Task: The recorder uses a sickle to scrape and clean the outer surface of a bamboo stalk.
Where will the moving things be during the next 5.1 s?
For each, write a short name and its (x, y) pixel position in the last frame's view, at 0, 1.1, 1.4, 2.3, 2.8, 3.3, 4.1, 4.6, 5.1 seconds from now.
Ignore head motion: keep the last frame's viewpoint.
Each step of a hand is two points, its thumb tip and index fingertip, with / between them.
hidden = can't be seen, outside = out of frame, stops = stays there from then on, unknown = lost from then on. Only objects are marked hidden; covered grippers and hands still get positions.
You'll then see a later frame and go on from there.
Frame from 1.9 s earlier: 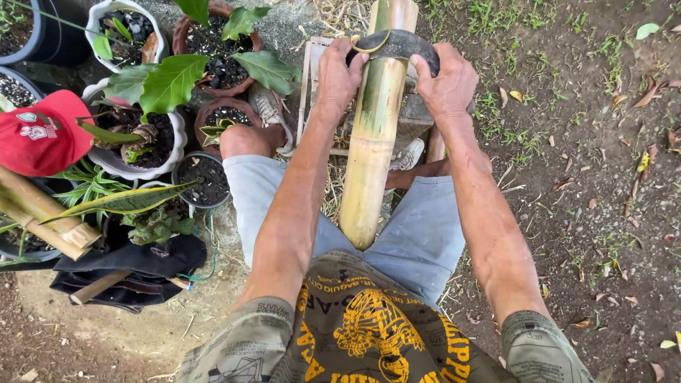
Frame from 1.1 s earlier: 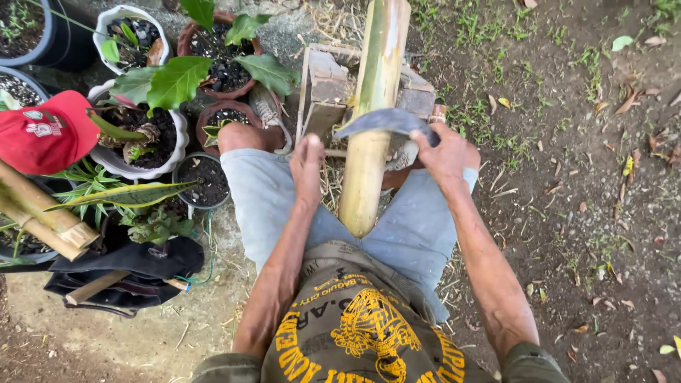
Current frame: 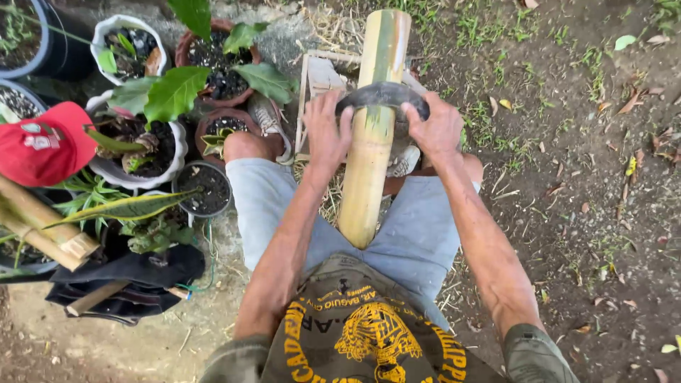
curved dark sickle: (392, 94) (390, 130) (389, 105) (393, 138) (393, 75) (394, 82) (393, 65) (390, 73) (391, 132)
left hand: (349, 113)/(340, 90) (346, 144)/(347, 135) (348, 119)/(344, 110) (354, 153)/(346, 141) (352, 93)/(349, 84) (352, 97)/(348, 91) (352, 77)/(352, 68) (350, 84)/(346, 73) (348, 148)/(349, 146)
right hand: (405, 109)/(419, 102) (403, 140)/(418, 134) (402, 117)/(419, 109) (407, 140)/(424, 133) (409, 88)/(429, 86) (412, 94)/(433, 96) (408, 75)/(425, 72) (405, 83)/(422, 80) (403, 139)/(419, 129)

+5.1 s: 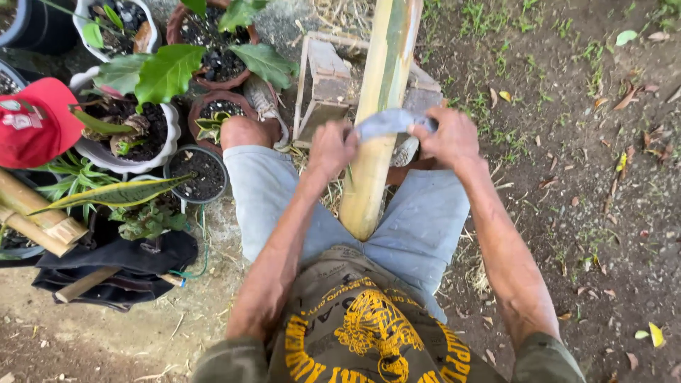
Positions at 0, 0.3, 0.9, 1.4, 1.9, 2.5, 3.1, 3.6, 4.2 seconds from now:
curved dark sickle: (398, 120) (405, 61) (402, 56) (394, 119) (406, 67) (400, 86) (400, 107) (408, 50) (392, 154)
left hand: (353, 135)/(354, 133) (365, 71)/(359, 59) (364, 65)/(356, 53) (354, 131)/(348, 122) (366, 79)/(359, 82) (361, 94)/(354, 85) (362, 118)/(353, 115) (371, 57)/(361, 50) (354, 169)/(344, 167)
right hand: (411, 128)/(427, 119) (419, 73)/(435, 69) (416, 69)/(433, 65) (406, 131)/(422, 124) (417, 81)/(433, 77) (411, 102)/(427, 100) (411, 116)/(426, 112) (421, 65)/(436, 64) (404, 159)/(417, 154)

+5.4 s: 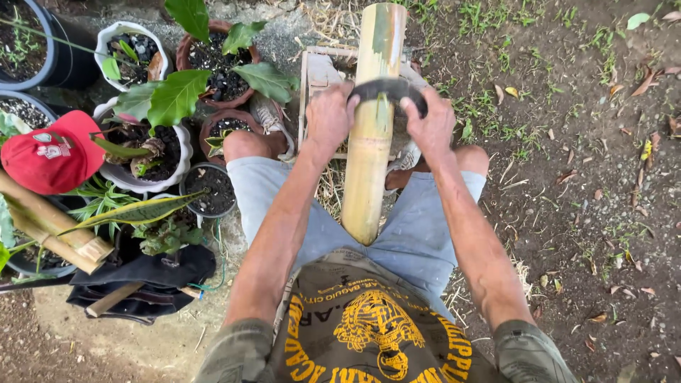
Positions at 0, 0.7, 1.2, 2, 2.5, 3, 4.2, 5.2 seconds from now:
curved dark sickle: (390, 88) (386, 92) outside (384, 36) (383, 47) (387, 50) (385, 70) (388, 71)
thick partly scraped bamboo stalk: (372, 123) (372, 123) (366, 109) (367, 100) (372, 98) stops
left hand: (357, 97)/(350, 95) (347, 94)/(338, 91) (366, 147)/(359, 129) (382, 126)/(356, 111) (326, 7)/(332, 26) (324, 11)/(334, 30) (325, 27)/(336, 41) (329, 23)/(338, 41)
right hand: (405, 102)/(417, 99) (411, 109)/(421, 106) (436, 44)/(443, 43) (407, 49)/(413, 46) (416, 18)/(429, 2) (466, 4)/(449, 16) (458, 28)/(445, 38) (458, 31)/(444, 41)

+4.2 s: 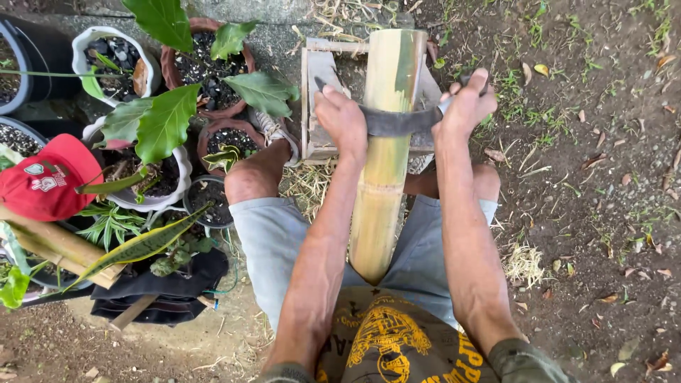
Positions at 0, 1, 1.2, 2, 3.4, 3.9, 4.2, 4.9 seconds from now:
curved dark sickle: (398, 123) (401, 124) (404, 103) (398, 128) (398, 118) (402, 116) (404, 21) (410, 32)
left hand: (327, 86)/(340, 96) (331, 83)/(343, 97) (329, 64)/(343, 77) (330, 88)/(337, 92) (330, 85)/(339, 93) (333, 87)/(342, 99) outside outside/(346, 9)
right hand: (485, 66)/(469, 77) (485, 66)/(468, 78) (492, 36)/(472, 53) (480, 70)/(462, 80) (478, 55)/(459, 68) (475, 41)/(458, 54) outside outside

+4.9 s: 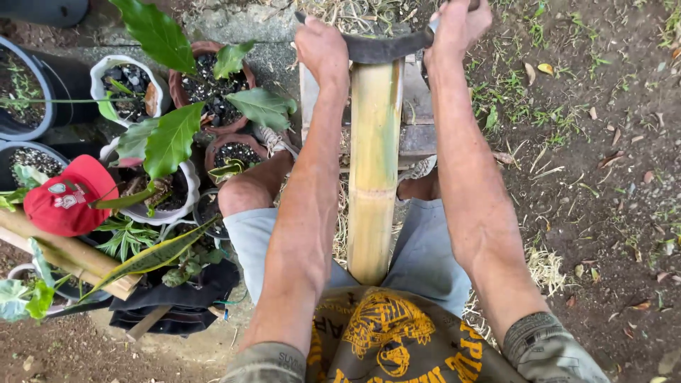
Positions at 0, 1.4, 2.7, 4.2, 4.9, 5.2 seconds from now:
curved dark sickle: (387, 49) (384, 51) (387, 143) (398, 85) (393, 160) (391, 139)
thick partly scraped bamboo stalk: (373, 162) (373, 162) (381, 181) (382, 174) stops
left hand: (308, 19)/(324, 33) (341, 70)/(315, 67) (363, 211)/(342, 193) (324, 64)/(332, 70) (323, 140)/(340, 152) (319, 117)/(335, 125)
right hand: outside outside/(455, 4) (467, 91)/(465, 95) (484, 15)/(481, 18) (461, 109)/(457, 110) (464, 79)/(459, 87)

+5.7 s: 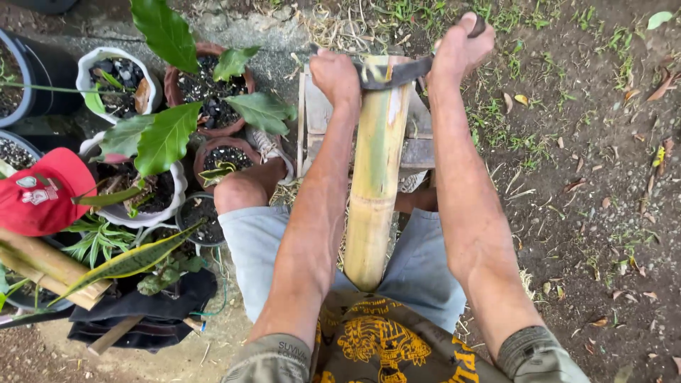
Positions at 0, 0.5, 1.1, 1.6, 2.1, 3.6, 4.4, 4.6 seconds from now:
curved dark sickle: (396, 73) (394, 90) (385, 145) (391, 90) (395, 45) (395, 45) (389, 121) (391, 108)
left hand: (322, 46)/(336, 59) (326, 51)/(337, 61) (324, 116)/(331, 124) (321, 62)/(333, 73) (328, 2)/(337, 24) outside/(338, 10) (333, 84)/(335, 98) (340, 66)/(342, 75)
right hand: (471, 14)/(464, 22) (469, 43)/(465, 47) (451, 101)/(446, 103) (461, 40)/(454, 47) (476, 5)/(469, 14) (466, 6)/(457, 17) (447, 63)/(443, 57) (448, 60)/(443, 55)

